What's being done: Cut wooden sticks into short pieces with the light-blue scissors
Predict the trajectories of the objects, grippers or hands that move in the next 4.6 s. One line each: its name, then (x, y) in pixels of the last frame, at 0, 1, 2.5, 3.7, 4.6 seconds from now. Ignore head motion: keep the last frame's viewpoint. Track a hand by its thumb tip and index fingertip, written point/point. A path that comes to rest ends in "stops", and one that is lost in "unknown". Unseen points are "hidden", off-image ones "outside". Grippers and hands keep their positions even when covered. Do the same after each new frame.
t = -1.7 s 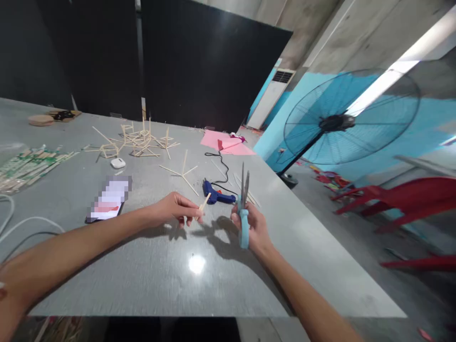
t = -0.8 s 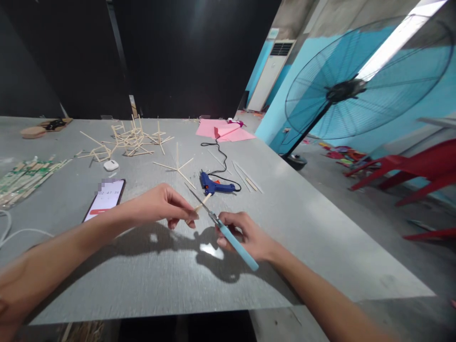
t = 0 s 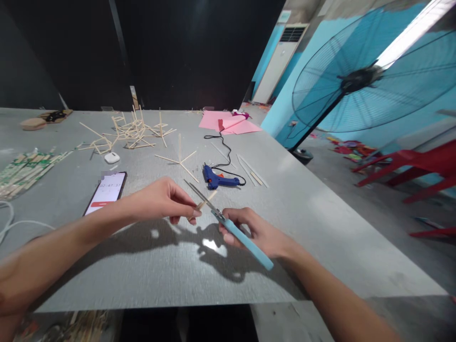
wooden stick: (206, 200) (227, 216) (215, 200) (213, 199) (213, 208)
left hand: (203, 217)/(200, 221) (202, 221)/(215, 220) (209, 221)/(208, 221) (210, 217)/(208, 223) (205, 226)/(200, 233)
right hand: (218, 242)/(228, 236) (227, 224)/(235, 212) (221, 248)/(227, 235) (225, 247)/(229, 238) (220, 245)/(230, 230)

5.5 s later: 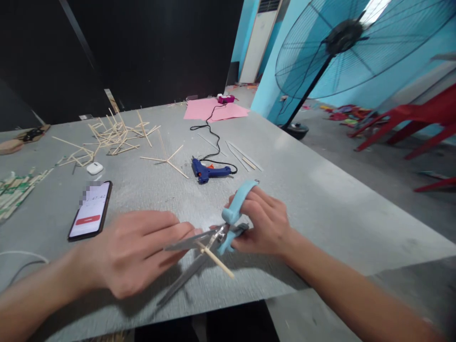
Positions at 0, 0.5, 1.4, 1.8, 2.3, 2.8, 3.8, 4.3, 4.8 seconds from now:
light-blue scissors: (223, 232) (224, 235) (219, 228) (217, 227) (218, 227) (217, 227) (218, 231) (227, 238) (231, 243)
wooden stick: (215, 259) (219, 256) (213, 243) (211, 239) (210, 240) (211, 241) (216, 246) (227, 266) (228, 266)
left hand: (178, 249)/(198, 247) (186, 249)/(201, 253) (193, 245)/(207, 248) (195, 242)/(197, 251) (194, 240)/(196, 253) (195, 243)/(198, 251) (184, 246)/(193, 257) (177, 263)/(203, 269) unknown
right hand: (215, 229)/(230, 219) (215, 232)/(232, 219) (229, 221)/(231, 217) (230, 223)/(231, 218) (230, 223)/(232, 218) (230, 225)/(232, 219) (229, 220)/(232, 221) (223, 223)/(235, 225) (217, 225)/(234, 224)

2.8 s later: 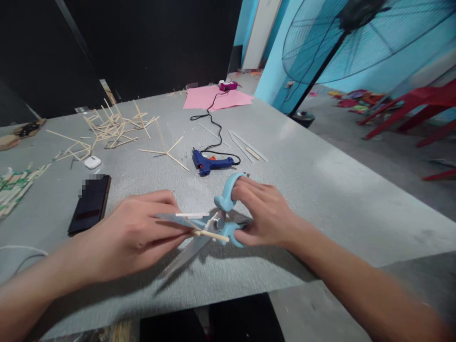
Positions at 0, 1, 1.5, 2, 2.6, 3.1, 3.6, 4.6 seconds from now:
light-blue scissors: (218, 220) (220, 224) (229, 232) (233, 237) (229, 230) (228, 232) stops
wooden stick: (212, 236) (217, 241) (229, 263) (231, 262) (232, 262) (228, 264) stops
left hand: (194, 239)/(198, 246) (182, 241)/(192, 253) (175, 260)/(203, 266) unknown
right hand: (232, 218)/(234, 211) (231, 213)/(234, 214) (225, 216)/(237, 218) (219, 219)/(236, 217) (227, 218)/(235, 214) (220, 219)/(236, 215) (219, 220)/(237, 215) (217, 225)/(236, 214)

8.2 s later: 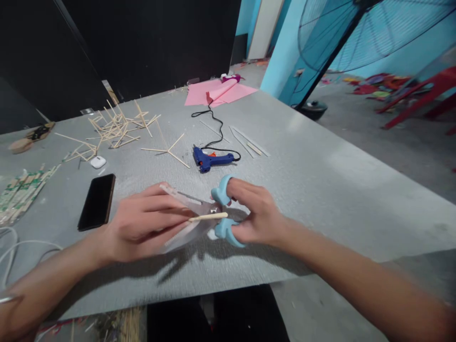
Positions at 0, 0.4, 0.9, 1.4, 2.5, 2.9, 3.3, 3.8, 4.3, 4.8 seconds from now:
light-blue scissors: (214, 210) (216, 214) (214, 209) (220, 181) (196, 212) (208, 215) (214, 225) (220, 226) (216, 228) hidden
wooden stick: (209, 217) (214, 222) (209, 215) (204, 161) (192, 209) (203, 230) (212, 247) (210, 251) (204, 249) (205, 259)
left hand: (189, 232)/(204, 230) (197, 228)/(205, 230) (192, 222)/(204, 224) (174, 199)/(174, 200) unknown
right hand: (219, 217)/(222, 209) (223, 214)/(227, 210) (222, 212)/(225, 207) (210, 205)/(208, 204) (194, 219)/(192, 212) (220, 214)/(215, 212) (219, 216)/(206, 209) (216, 209)/(216, 210) (221, 211)/(228, 215) unknown

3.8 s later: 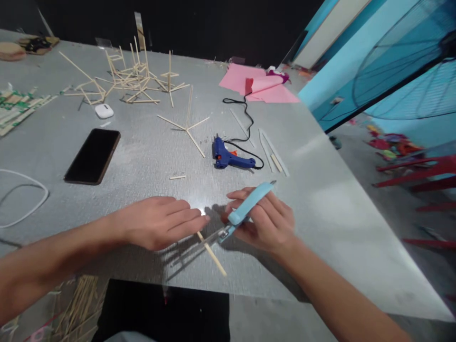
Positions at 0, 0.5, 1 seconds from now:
wooden stick: (212, 254) (209, 252) (204, 260)
left hand: (189, 227)/(206, 227) (180, 231)/(211, 226) (188, 236)/(208, 234)
right hand: (228, 211)/(229, 212) (233, 215)/(238, 220) unknown

